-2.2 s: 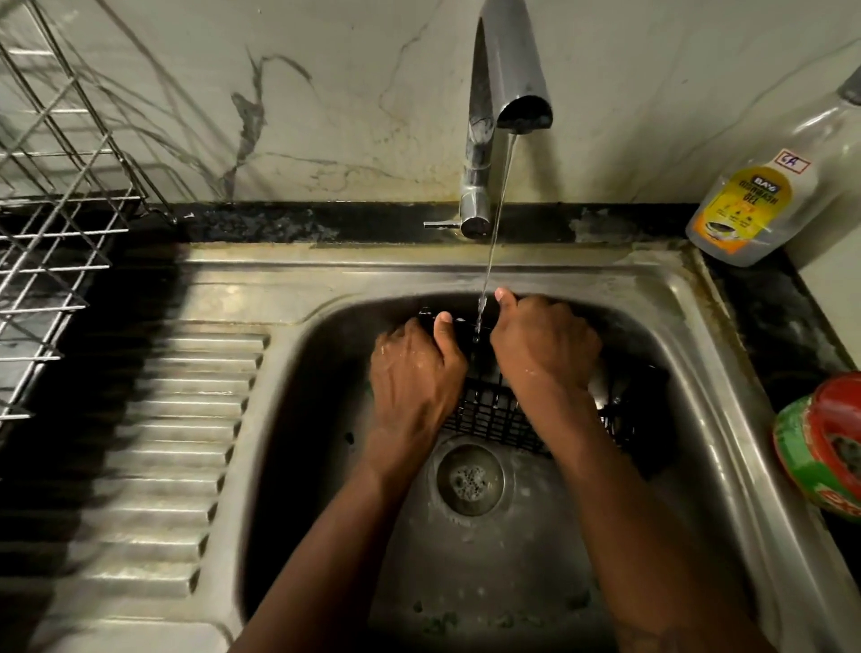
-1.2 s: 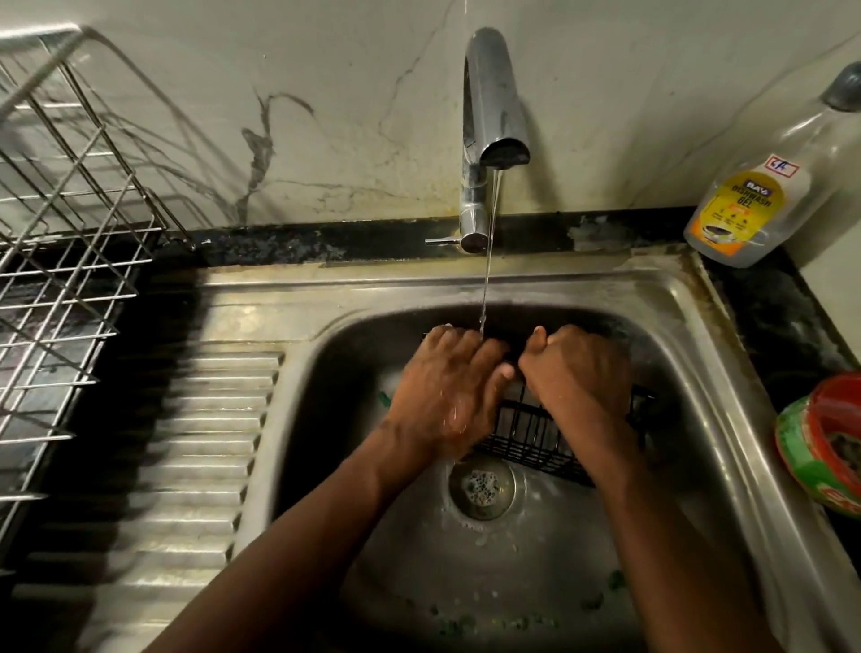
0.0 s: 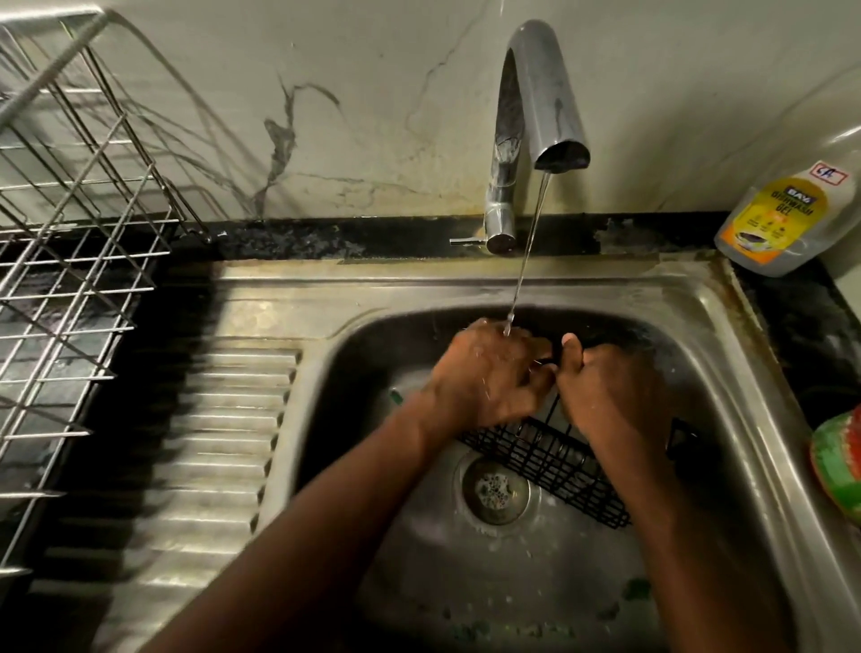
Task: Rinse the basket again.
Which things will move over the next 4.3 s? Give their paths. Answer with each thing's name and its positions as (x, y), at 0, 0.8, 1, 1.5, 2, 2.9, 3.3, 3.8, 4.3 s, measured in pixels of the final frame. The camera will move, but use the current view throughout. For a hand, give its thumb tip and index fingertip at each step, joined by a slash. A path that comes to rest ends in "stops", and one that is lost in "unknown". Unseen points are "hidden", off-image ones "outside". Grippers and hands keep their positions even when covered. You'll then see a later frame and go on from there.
black wire basket: (572, 438) (537, 401) (509, 394) (497, 396) (500, 388) (498, 408) (523, 366) (525, 347) (502, 365)
left hand: (553, 360)/(532, 365) (498, 321)/(474, 346) (470, 305)/(454, 339) (454, 310)/(437, 335) (446, 307)/(437, 342) (483, 344)/(475, 391) (457, 317)/(457, 330) (465, 254)/(486, 284) (434, 276)/(430, 305)
right hand: (573, 331)/(580, 379) (517, 305)/(535, 342) (487, 331)/(489, 351) (464, 338)/(470, 357) (510, 307)/(543, 351) (496, 324)/(521, 368) (478, 267)/(526, 319) (491, 256)/(496, 269) (485, 260)/(515, 310)

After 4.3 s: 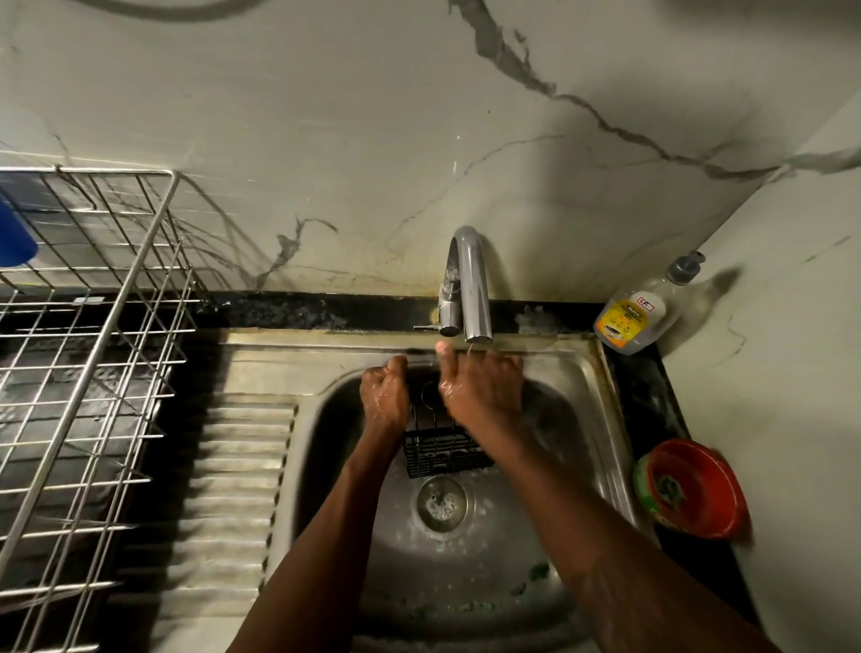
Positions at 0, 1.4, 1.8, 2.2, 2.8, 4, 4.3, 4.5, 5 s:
black wire basket: (448, 420) (465, 416) (457, 414) (455, 415) (458, 415) (437, 423) (438, 421) (427, 426) (443, 410)
left hand: (402, 354)/(397, 371) (481, 356)/(459, 391) (493, 378)/(473, 378) (487, 347)/(469, 379) (410, 334)/(422, 381) (371, 353)/(379, 387) (386, 368)/(386, 404) (420, 364)/(422, 401) (401, 348)/(427, 379)
right hand: (438, 351)/(458, 380) (491, 335)/(471, 362) (504, 318)/(481, 367) (500, 320)/(474, 365) (423, 364)/(424, 382) (451, 385)/(464, 398) (456, 370)/(471, 409) (432, 358)/(447, 387) (444, 335)/(458, 365)

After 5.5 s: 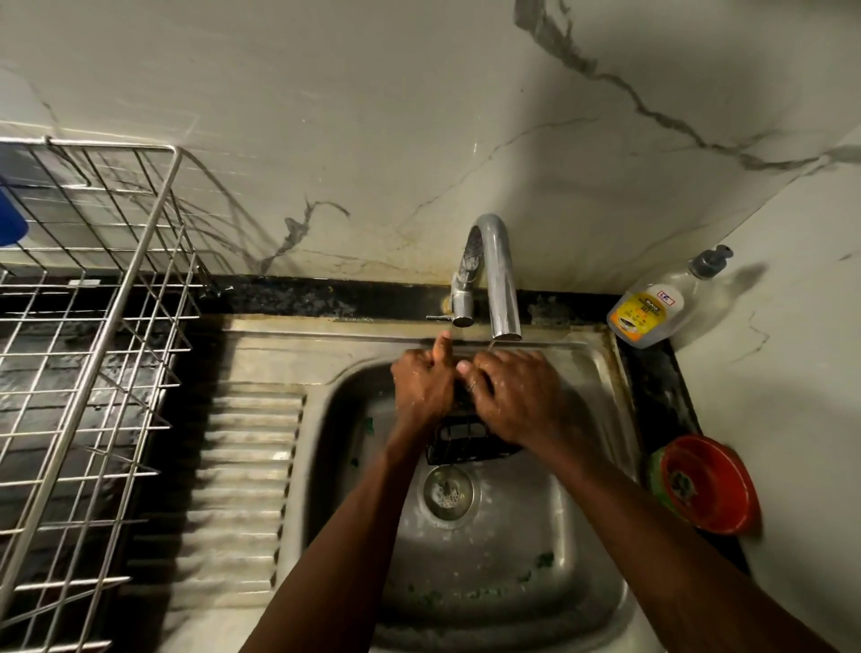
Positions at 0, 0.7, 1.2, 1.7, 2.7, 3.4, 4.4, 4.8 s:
black wire basket: (471, 411) (462, 422) (470, 430) (434, 432) (428, 436) (446, 421) (493, 438) (490, 437)
left hand: (445, 336)/(455, 375) (424, 337)/(432, 386) (441, 357)/(435, 392) (355, 400)/(356, 441) (357, 402)/(360, 437) (387, 384)/(379, 416) (494, 356)/(504, 376) (478, 388)/(482, 397)
right hand: (473, 356)/(486, 372) (441, 361)/(444, 370) (474, 347)/(498, 355) (456, 371)/(489, 386) (493, 388)/(508, 407) (465, 356)/(464, 365) (513, 374)/(499, 379) (497, 373)/(486, 390)

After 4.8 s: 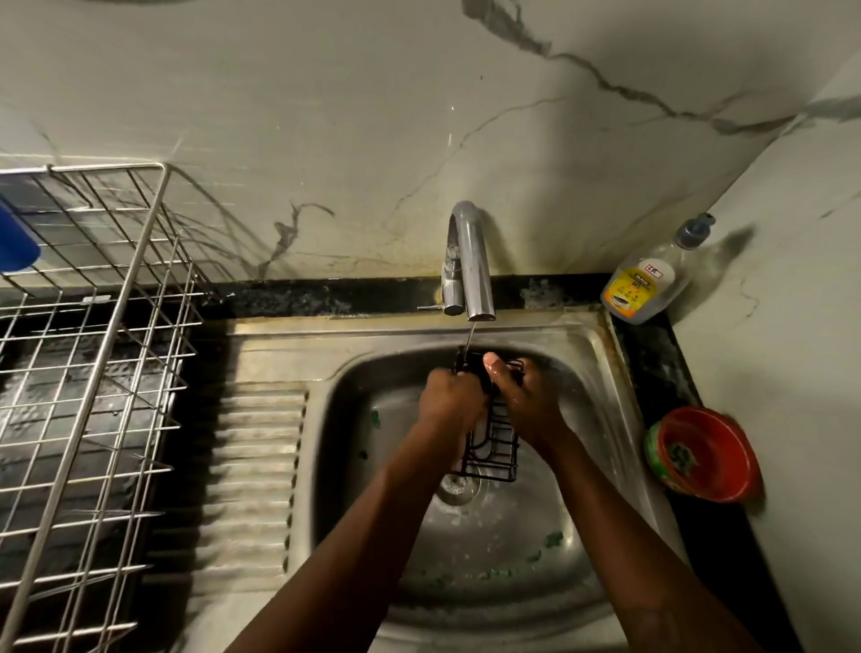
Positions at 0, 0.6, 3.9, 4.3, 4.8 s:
black wire basket: (484, 420) (458, 419) (428, 418) (437, 404) (433, 404)
left hand: (471, 373)/(476, 382) (474, 341)/(452, 349) unknown
right hand: (486, 357)/(478, 375) (478, 348)/(470, 357) (460, 367)/(474, 386) unknown

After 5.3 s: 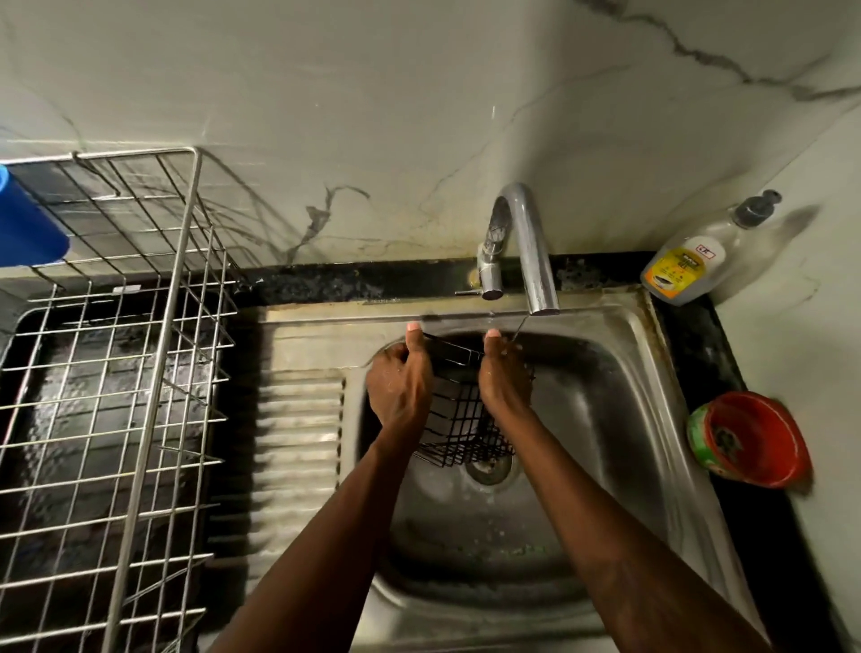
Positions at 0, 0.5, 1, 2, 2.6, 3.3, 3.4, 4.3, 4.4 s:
black wire basket: (465, 401) (467, 404) (475, 394) (479, 389) (533, 380) (504, 378) (506, 378) (490, 378) (493, 374)
left hand: (410, 322)/(430, 365) (424, 320)/(425, 371) (441, 327)/(438, 368) (475, 330)/(484, 368) (482, 311)/(498, 349) (471, 299)/(473, 345) (472, 301)/(467, 346) (440, 317)/(439, 346) (442, 315)/(445, 346)
right hand: (500, 331)/(487, 340) (476, 323)/(474, 366) (503, 322)/(504, 366) (471, 318)/(485, 346) (496, 309)/(509, 335) (494, 326)/(508, 336) (528, 292)/(538, 329) (510, 314)/(509, 356) (504, 306)/(505, 347)

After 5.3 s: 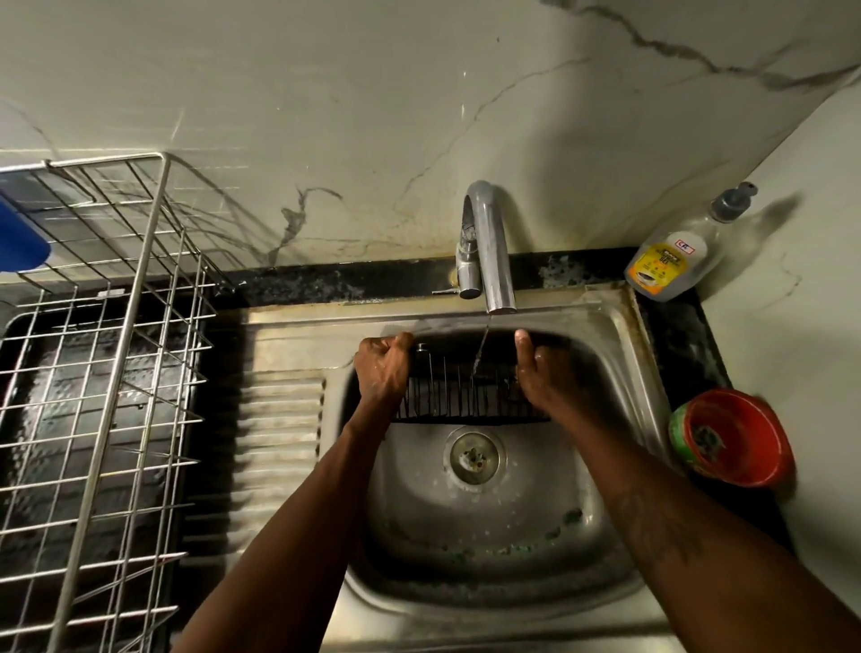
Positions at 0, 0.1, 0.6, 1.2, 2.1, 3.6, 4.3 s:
black wire basket: (464, 381) (463, 379) (464, 385) (477, 381) (484, 378) (513, 395) (472, 400)
left hand: (405, 330)/(404, 353) (408, 321)/(407, 352) (460, 319)/(468, 362) (423, 322)/(439, 348) (471, 297)/(458, 332) (473, 326)/(502, 339) (416, 339)/(410, 357)
right hand: (515, 328)/(518, 378) (521, 325)/(528, 379) (471, 319)/(488, 352) (488, 308)/(503, 346) (483, 305)/(499, 324) (532, 287)/(541, 302) (472, 332)/(499, 344)

